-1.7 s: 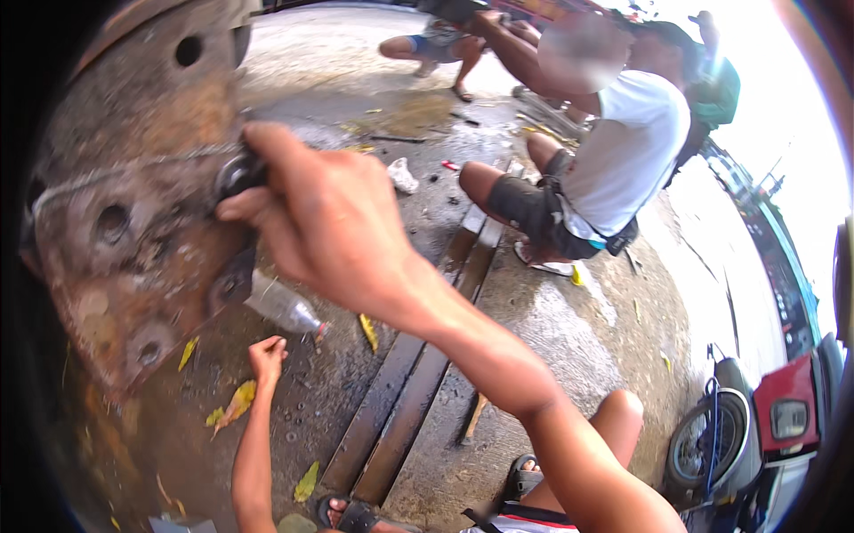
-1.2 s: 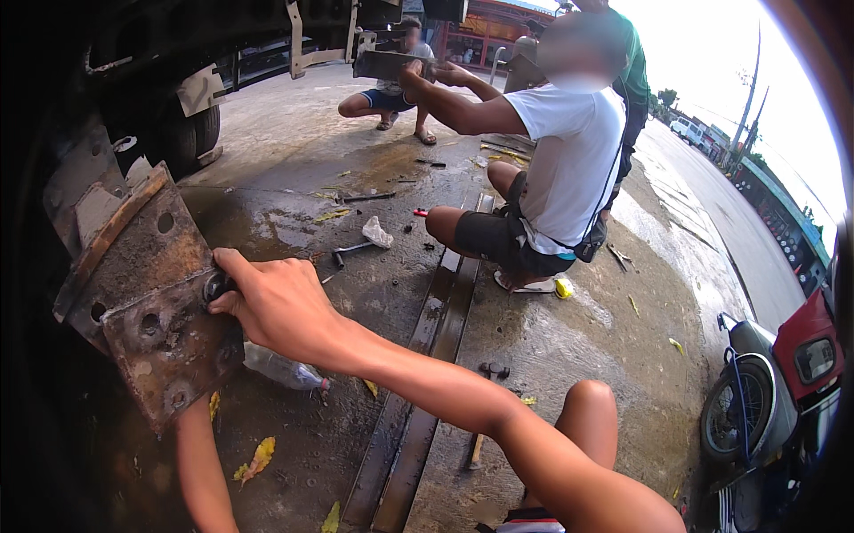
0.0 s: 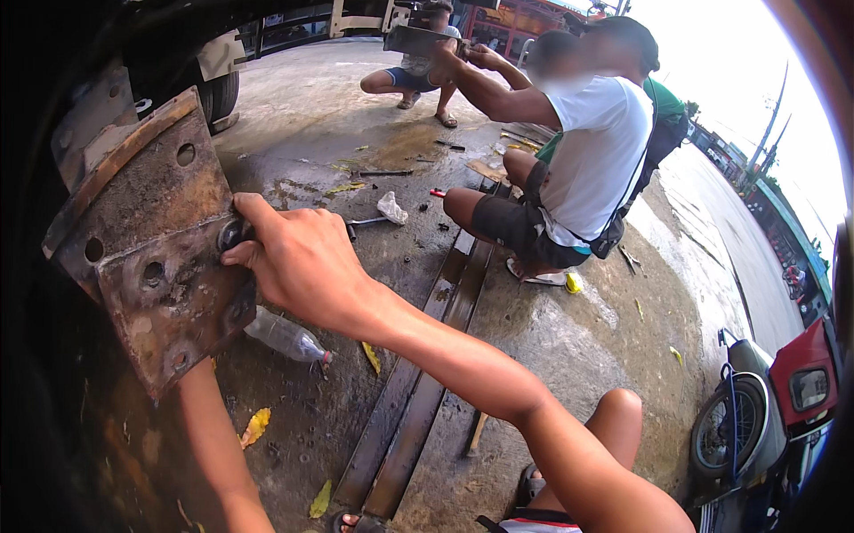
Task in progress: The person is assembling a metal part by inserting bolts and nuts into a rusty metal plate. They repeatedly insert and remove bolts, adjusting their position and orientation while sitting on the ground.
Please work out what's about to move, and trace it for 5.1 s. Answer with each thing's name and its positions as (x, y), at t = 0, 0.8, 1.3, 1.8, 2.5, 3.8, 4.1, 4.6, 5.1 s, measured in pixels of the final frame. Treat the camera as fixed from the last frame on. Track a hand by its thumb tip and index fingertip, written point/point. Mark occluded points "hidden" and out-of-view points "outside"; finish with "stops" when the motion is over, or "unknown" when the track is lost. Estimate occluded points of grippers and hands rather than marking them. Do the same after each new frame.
rusty metal plate with four holes: (173, 301) (176, 300) (176, 299) (176, 294) (178, 295) (178, 298) (182, 298) (184, 300) (194, 296)
black bolt with washer: (233, 237) (233, 234) (226, 237) (226, 236) (228, 235) (236, 233) (239, 233) (240, 235) (253, 229)
right hand: (253, 251)/(247, 205) (247, 248)/(247, 204) (240, 255)/(245, 213) (250, 253)/(249, 214) (243, 253)/(247, 210) (256, 249)/(251, 201) (256, 250)/(253, 200) (251, 251)/(253, 202) (264, 248)/(264, 195)

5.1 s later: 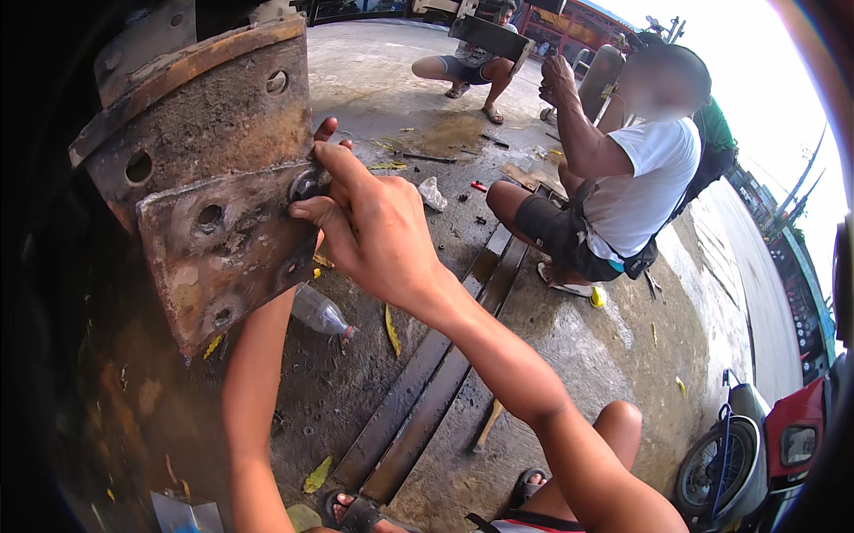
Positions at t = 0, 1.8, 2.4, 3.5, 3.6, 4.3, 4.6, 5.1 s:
rusty metal plate with four holes: (227, 251) (257, 249) (215, 181) (211, 152) (209, 152) (210, 153) (207, 150) (202, 143)
black bolt with washer: hidden hidden hidden (290, 95) (289, 95) (330, 89) (316, 101) (304, 90)
left hand: (261, 158)/(301, 128) (303, 242)/(306, 206) (166, 209)/(110, 190) unknown
right hand: (314, 209)/(325, 152) (311, 204)/(317, 153) (304, 208)/(339, 139) (296, 87)/(287, 32) (295, 82)/(283, 27) (336, 102)/(328, 54) (308, 124)/(323, 80) (246, 135)/(321, 42)

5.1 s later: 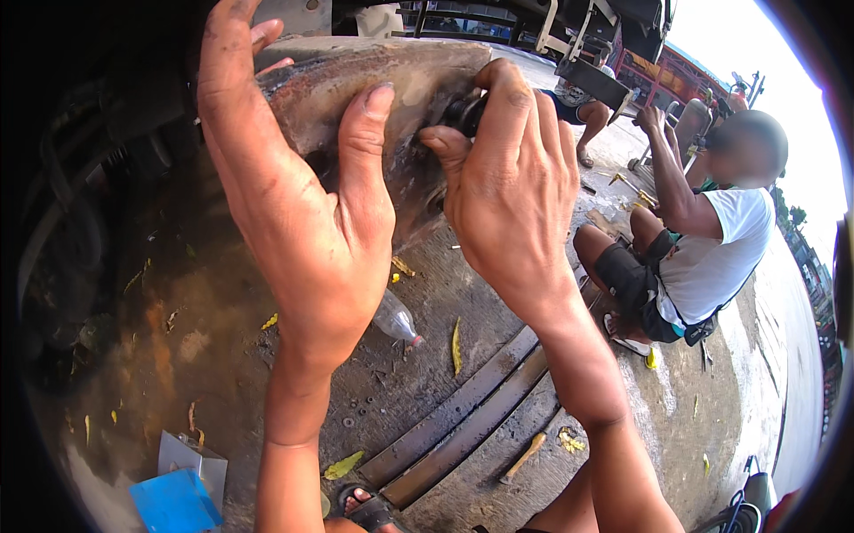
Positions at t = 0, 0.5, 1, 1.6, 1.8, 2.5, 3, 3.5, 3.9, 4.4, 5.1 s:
rusty metal plate with four holes: (380, 133) (369, 151) (387, 141) (404, 159) stops
black bolt with washer: (470, 115) (457, 127) (460, 111) stops
left hand: (401, 78)/outside (433, 87)/outside (437, 80)/outside (325, 201)/(338, 190) (371, 192)/(402, 177) (370, 182)/(387, 172) (403, 208)/(404, 190) (340, 241)/(350, 234) (312, 254)/(320, 254) (346, 288)/(347, 284) (405, 250)/(408, 241)
right hand: (414, 139)/(492, 77) (450, 147)/(486, 43) (477, 103)/(466, 76) (505, 92)/(470, 78) (504, 97)/(475, 83) (443, 169)/(458, 165) (458, 188)/(460, 208) (380, 396)/(372, 387) (374, 351)/(377, 348) (358, 288)/(359, 285) (417, 249)/(416, 241)

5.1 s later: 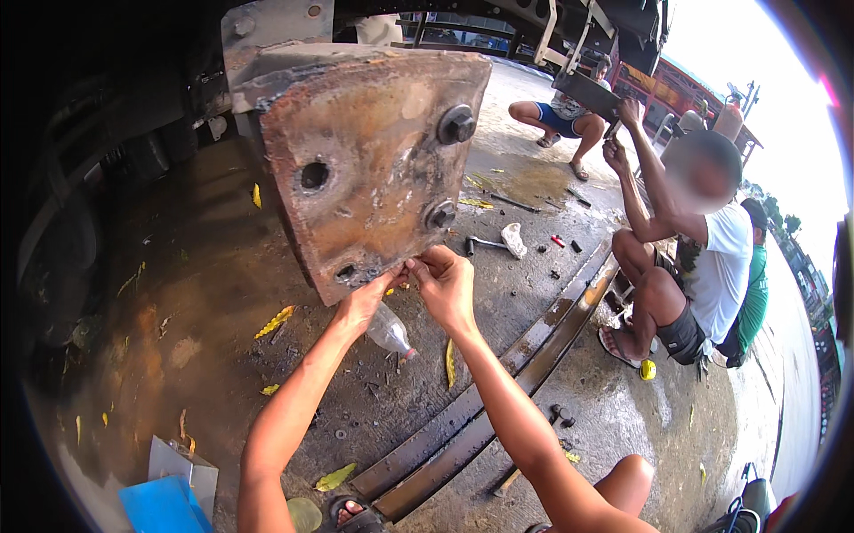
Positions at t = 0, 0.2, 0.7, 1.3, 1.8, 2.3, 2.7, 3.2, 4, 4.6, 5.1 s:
black bolt with washer: (458, 125) (458, 125) (459, 128) (466, 127) (475, 128) (482, 128) (500, 127) (519, 119) (495, 128) (472, 131) (469, 129)
left hand: (396, 263)/(400, 255) (383, 246)/(388, 236) unknown
right hand: (410, 263)/(408, 254) (412, 246)/(407, 237) (455, 149)/(477, 102) (460, 143)/(465, 114) (461, 143)/(466, 114) (463, 143)/(471, 122) (473, 140)/(480, 125) (483, 139)/(488, 118) (479, 148)/(479, 120) (472, 149)/(468, 116) (476, 151)/(466, 119)

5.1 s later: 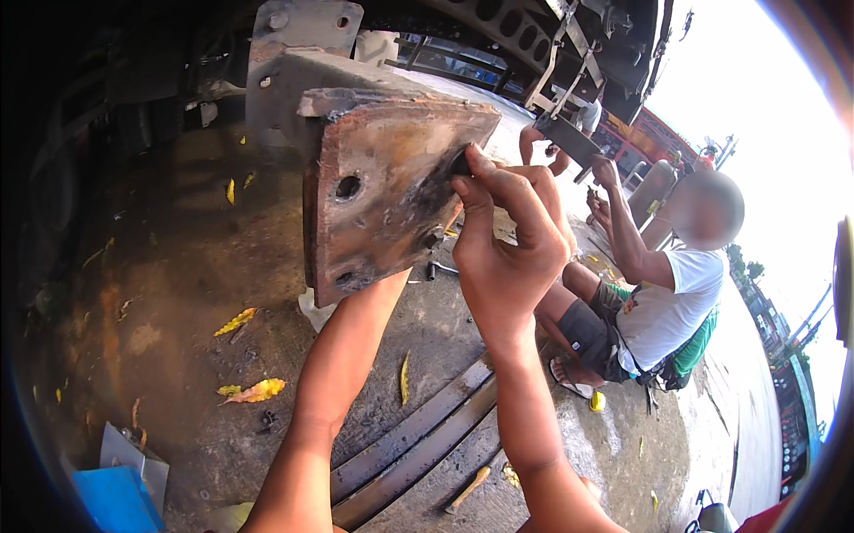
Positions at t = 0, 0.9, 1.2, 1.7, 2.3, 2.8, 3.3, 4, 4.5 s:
black bolt with washer: (463, 163) (461, 162) (462, 165) (457, 165) (454, 168) (453, 163) (452, 163) (442, 153) hidden
left hand: (379, 151)/(421, 128) (379, 149)/(423, 125) (372, 151)/(418, 127) (368, 153)/(413, 130) (371, 144)/(417, 101) (355, 143)/(410, 103) (362, 152)/(409, 114) (336, 183)/(372, 146) (341, 166)/(358, 138)
right hand: (473, 186)/(473, 158) (471, 182)/(473, 159) (473, 185)/(473, 161) (469, 187)/(470, 160) (467, 190)/(468, 158) (466, 190)/(469, 152) (456, 183)/(468, 151) (440, 177)/(462, 163) (437, 150)/(462, 172)

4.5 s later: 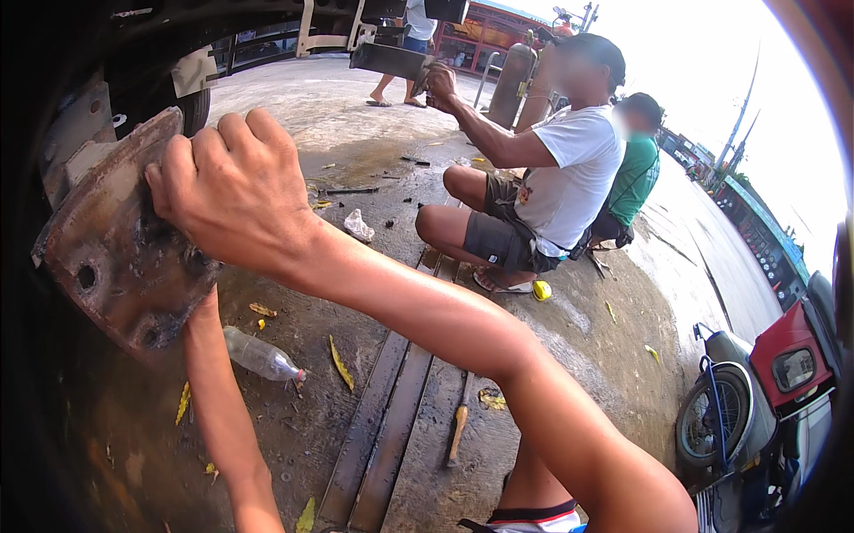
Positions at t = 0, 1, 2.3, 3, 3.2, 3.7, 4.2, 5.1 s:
black bolt: (240, 471) (240, 471) (240, 471) (240, 471) (240, 471) (236, 463) (237, 455) (255, 435)
small metal washer: hidden hidden (241, 466) (286, 471) (293, 471) (303, 472) (306, 465) (298, 427)
left hand: (150, 228)/(157, 190) (147, 205)/(166, 160) (246, 263)/(272, 240) (274, 462)/(273, 452) (273, 464)/(273, 454) (261, 476)/(260, 460) (270, 464)/(268, 453) (280, 432)/(282, 424)
right hand: (172, 178)/(202, 179) (208, 193)/(211, 174) (222, 225)/(234, 204) (299, 465)/(292, 454) (299, 467)/(289, 459) (301, 472)/(295, 466) (296, 467)/(293, 455) (293, 425)/(296, 427)

